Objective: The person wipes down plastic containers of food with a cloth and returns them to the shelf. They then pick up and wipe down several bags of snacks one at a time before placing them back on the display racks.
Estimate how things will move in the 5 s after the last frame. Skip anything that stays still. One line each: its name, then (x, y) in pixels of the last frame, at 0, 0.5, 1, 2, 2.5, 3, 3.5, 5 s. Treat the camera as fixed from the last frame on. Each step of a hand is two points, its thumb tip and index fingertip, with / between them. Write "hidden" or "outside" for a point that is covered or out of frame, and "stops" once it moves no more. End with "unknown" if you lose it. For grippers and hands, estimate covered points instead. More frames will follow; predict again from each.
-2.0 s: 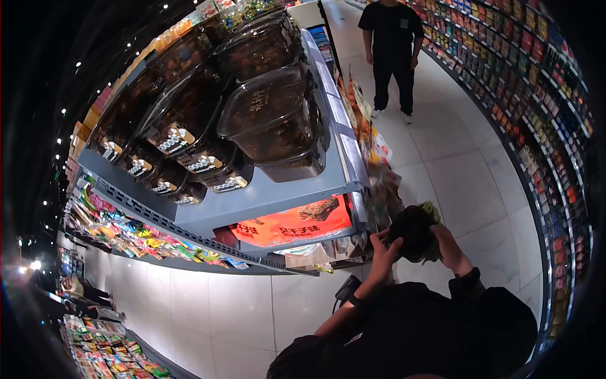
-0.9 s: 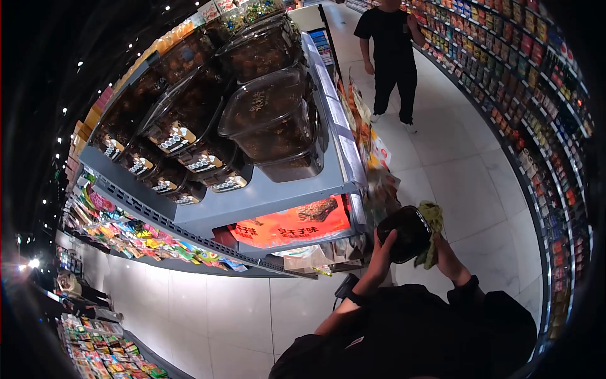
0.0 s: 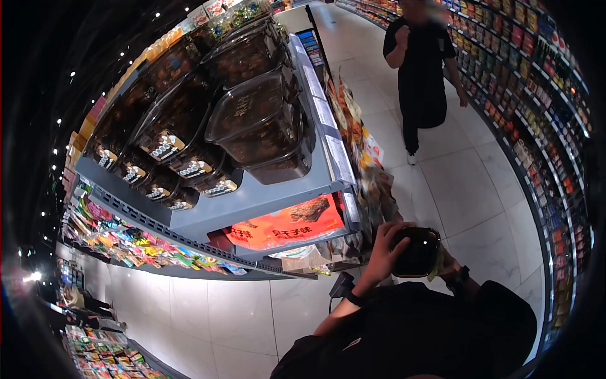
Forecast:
green cleaning cloth: (438, 262) (429, 240) (419, 218) (456, 259) (440, 195) (442, 130) (310, 72) (321, 93)
brown plastic food container: (415, 252) (427, 252) (429, 247) (431, 236) (387, 218) (347, 144) (228, 80) (232, 92)
left hand: (411, 241)/(409, 223) (426, 286)/(438, 241) (428, 272)/(440, 237) (432, 264)/(421, 214) (411, 252)/(339, 202) (381, 225)/(240, 136) (196, 89)/(173, 56) (190, 127)/(131, 135)
right hand: (429, 246)/(418, 240) (434, 245)/(425, 238) (438, 244)/(431, 236) (458, 222)/(440, 221) (426, 239)/(416, 207) (390, 216)/(389, 164) (281, 98)/(286, 82) (312, 105)/(305, 89)

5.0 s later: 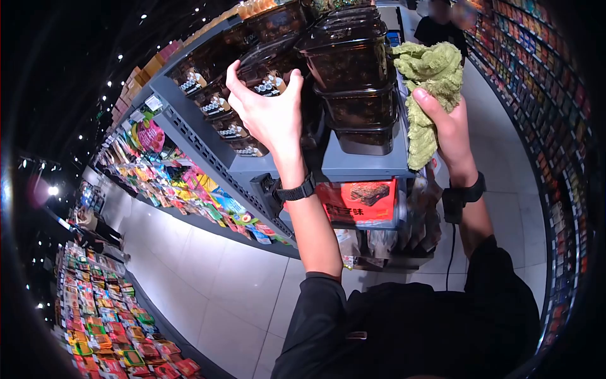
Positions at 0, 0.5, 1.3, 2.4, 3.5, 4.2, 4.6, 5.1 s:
green cleaning cloth: (428, 85) (432, 83) (440, 225) (405, 239) (404, 240) (408, 225) (428, 223) (408, 237)
brown plastic food container: (268, 68) (239, 79) (422, 258) (405, 261) (398, 262) (418, 263) (413, 254) (414, 271)
left hand: (299, 76)/(237, 64) (274, 87)/(202, 84) (421, 286)/(410, 236) (402, 246)/(408, 237) (392, 241)/(399, 235) (408, 256)/(409, 240) (406, 251)/(400, 234) (413, 261)/(412, 238)
right hand: (421, 92)/(414, 78) (427, 85)/(422, 68) (440, 249)/(435, 237) (415, 266)/(416, 242) (418, 263)/(413, 247) (426, 244)/(424, 241) (436, 239)/(426, 238) (425, 251)/(421, 247)

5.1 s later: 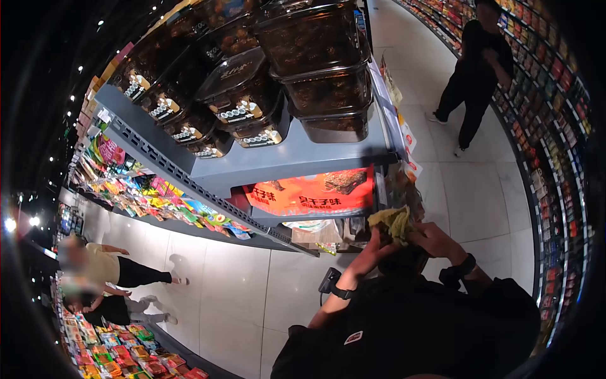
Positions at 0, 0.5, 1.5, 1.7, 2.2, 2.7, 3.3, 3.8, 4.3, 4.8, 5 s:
green cleaning cloth: (392, 224) (426, 210) (423, 219) (372, 221) (360, 250) (350, 252) (346, 244) (354, 244) (393, 211) (329, 280) (333, 242)
brown plastic food container: (402, 258) (395, 227) (370, 222) (286, 174) (237, 61) (245, 58) stops
brown plastic food container: (144, 68) (144, 68) (144, 68) (144, 68) (144, 68) (144, 68) (144, 61) (110, 72) (309, 264) (319, 264) (330, 273)
left hand: (400, 248)/(396, 224) (383, 228)/(399, 220) (348, 255)/(317, 238) (266, 217)/(209, 213) (212, 84)/(168, 79) (205, 81)/(169, 62) (165, 48)/(118, 65) (134, 68)/(82, 94) (324, 296)/(264, 265) (341, 298)/(276, 263) (347, 305)/(291, 262)
right hand: (412, 237)/(407, 232) (423, 242)/(419, 229) (413, 238)/(403, 210) (387, 248)/(382, 206) (372, 278)/(373, 234) (363, 273)/(352, 255) (350, 262)/(346, 245) (363, 261)/(359, 246) (385, 248)/(380, 238) (358, 309)/(327, 281) (357, 286)/(335, 253)

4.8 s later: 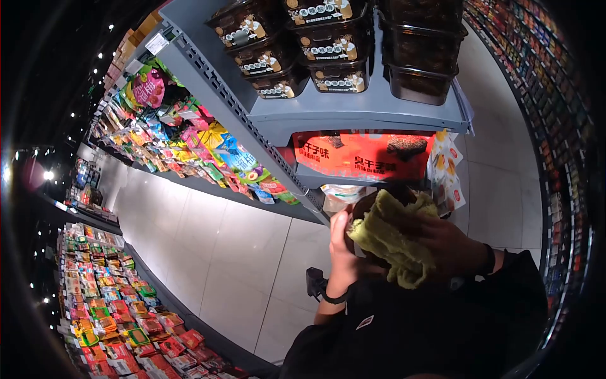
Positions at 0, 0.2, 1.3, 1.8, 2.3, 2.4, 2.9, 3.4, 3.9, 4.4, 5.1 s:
green cleaning cloth: (394, 237) (402, 198) (400, 211) (387, 235) (386, 232) (384, 228) (383, 237) (384, 216) (391, 221) (440, 182) (438, 186)
brown plastic food container: (379, 223) (388, 234) (377, 237) (372, 243) (367, 248) (366, 249) (358, 224) (367, 237) (375, 226) (382, 214) (399, 222)
left hand: (394, 261)/(343, 213) (397, 271)/(360, 213) (392, 263)/(330, 217) (396, 261)/(329, 205) (377, 243)/(342, 194) (379, 238)/(339, 200) (363, 229)/(330, 202) (367, 236)/(320, 203) (366, 235)/(351, 195) (409, 247)/(328, 189) (404, 229)/(370, 217)
right hand: (415, 273)/(397, 236) (416, 248)/(405, 209) (418, 255)/(406, 229) (417, 268)/(397, 250) (404, 267)/(389, 242) (401, 258)/(390, 232) (418, 264)/(397, 247) (410, 251)/(397, 228) (413, 253)/(403, 233) (481, 162)/(455, 155) (451, 211)/(436, 184)

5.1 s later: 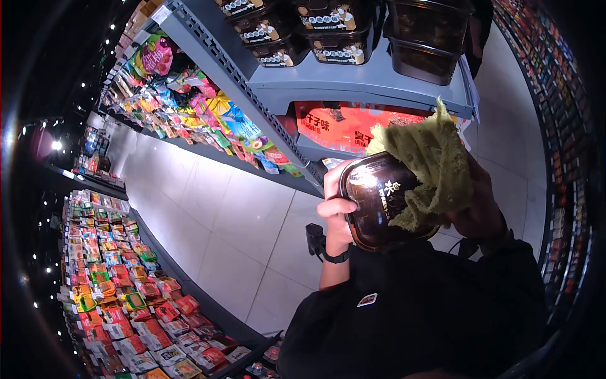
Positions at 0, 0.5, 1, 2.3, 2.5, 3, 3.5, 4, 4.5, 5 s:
green cleaning cloth: (431, 169) (432, 164) (439, 172) (440, 195) (442, 197) (456, 205) (464, 213) (462, 214) (536, 150) (446, 216)
brown plastic food container: (386, 202) (387, 202) (179, 115) outside stops
brown plastic food container: hidden hidden hidden outside outside outside outside outside (429, 168) (425, 177)
left hand: (392, 211)/(355, 193) (392, 212)/(354, 189) (241, 127)/(148, 161) outside (438, 27)/outside outside outside unknown
right hand: (442, 198)/(429, 167) (446, 187)/(440, 143) (452, 162)/(445, 148) (448, 191)/(438, 188) (450, 197)/(440, 191) (465, 204)/(457, 198) (471, 211)/(464, 204) (470, 214)/(463, 210) (538, 176)/(536, 160) (444, 258)/(428, 234)

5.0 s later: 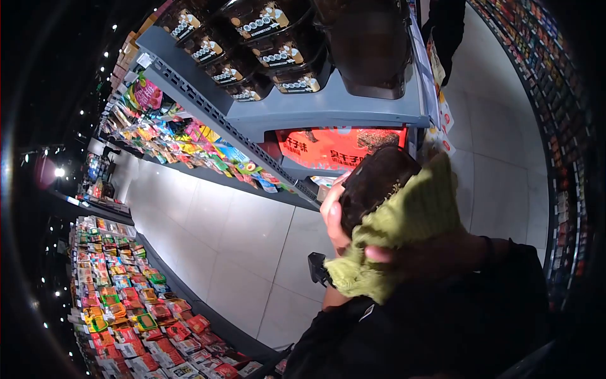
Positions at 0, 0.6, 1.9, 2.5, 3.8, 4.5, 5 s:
green cleaning cloth: (402, 227) (437, 186) (435, 226) (443, 236) (442, 265) (391, 306) (369, 308)
brown plastic food container: (381, 192) (382, 209) (190, 106) outside hidden hidden hidden
left hand: (364, 217)/(333, 197) (396, 242)/(348, 209) (287, 137)/(148, 152) outside (486, 355)/(488, 343) (383, 301)/(391, 286) (364, 300)/(372, 299)
right hand: (407, 267)/(382, 246) (426, 217)/(418, 187) (448, 190)/(434, 192) (453, 211)/(437, 215) (450, 252)/(437, 249) (392, 294)/(391, 295) (374, 316)/(374, 292)

